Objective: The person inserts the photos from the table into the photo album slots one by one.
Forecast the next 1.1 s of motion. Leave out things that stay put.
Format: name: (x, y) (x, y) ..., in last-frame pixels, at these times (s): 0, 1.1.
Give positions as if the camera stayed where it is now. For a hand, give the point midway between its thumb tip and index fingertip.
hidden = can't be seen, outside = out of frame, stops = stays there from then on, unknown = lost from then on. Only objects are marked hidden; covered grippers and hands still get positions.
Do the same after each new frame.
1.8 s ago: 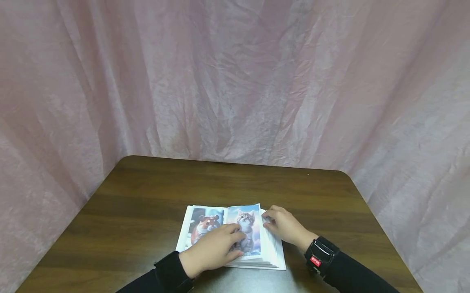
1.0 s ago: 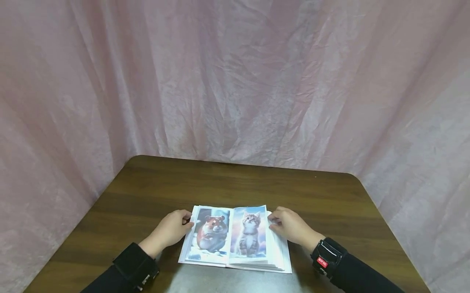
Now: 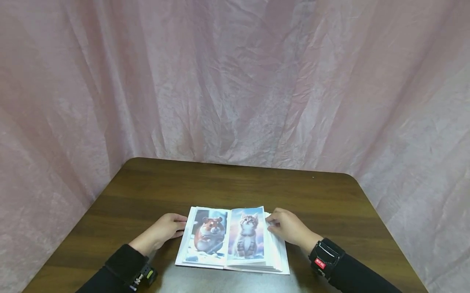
left hand: (185, 222) (202, 205)

